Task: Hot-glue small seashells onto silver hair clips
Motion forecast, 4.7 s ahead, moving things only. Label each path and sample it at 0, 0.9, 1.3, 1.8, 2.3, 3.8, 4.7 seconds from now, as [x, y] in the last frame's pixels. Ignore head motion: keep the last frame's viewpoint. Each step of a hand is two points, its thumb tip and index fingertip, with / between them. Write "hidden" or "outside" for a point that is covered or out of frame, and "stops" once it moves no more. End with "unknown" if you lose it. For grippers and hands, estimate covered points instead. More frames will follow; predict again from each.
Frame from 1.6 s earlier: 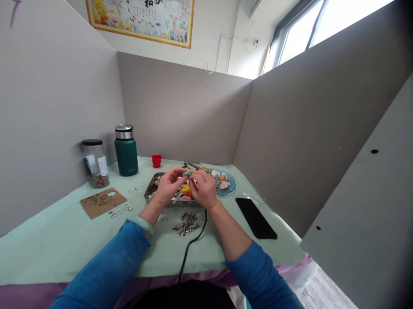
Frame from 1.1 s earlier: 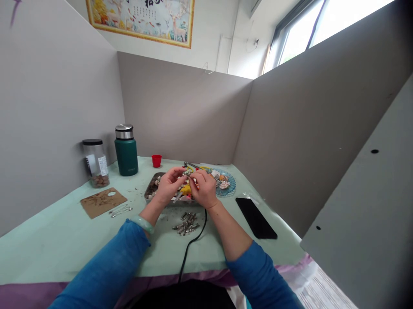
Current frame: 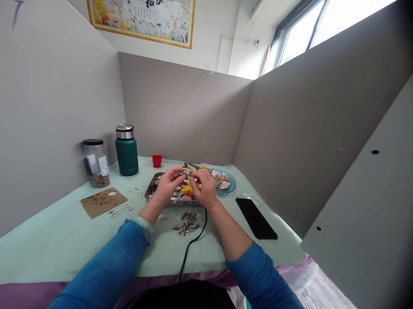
silver hair clip with small seashells: [187, 173] [190, 179] [188, 175] [188, 175] [188, 174] [180, 169] [180, 171]
yellow hot glue gun: [187, 190] [187, 190] [187, 190] [187, 190] [187, 190] [207, 171] [199, 170]
left hand: [187, 176]/[185, 171] [187, 180]/[189, 175] [185, 176]/[185, 171] [187, 177]/[186, 172] [186, 176]/[186, 171] [180, 170]/[177, 166] [179, 170]/[174, 168]
right hand: [192, 179]/[191, 176] [198, 177]/[193, 176] [192, 179]/[192, 177] [191, 180]/[189, 180] [193, 178]/[191, 178] [211, 163]/[204, 171] [191, 177]/[191, 177]

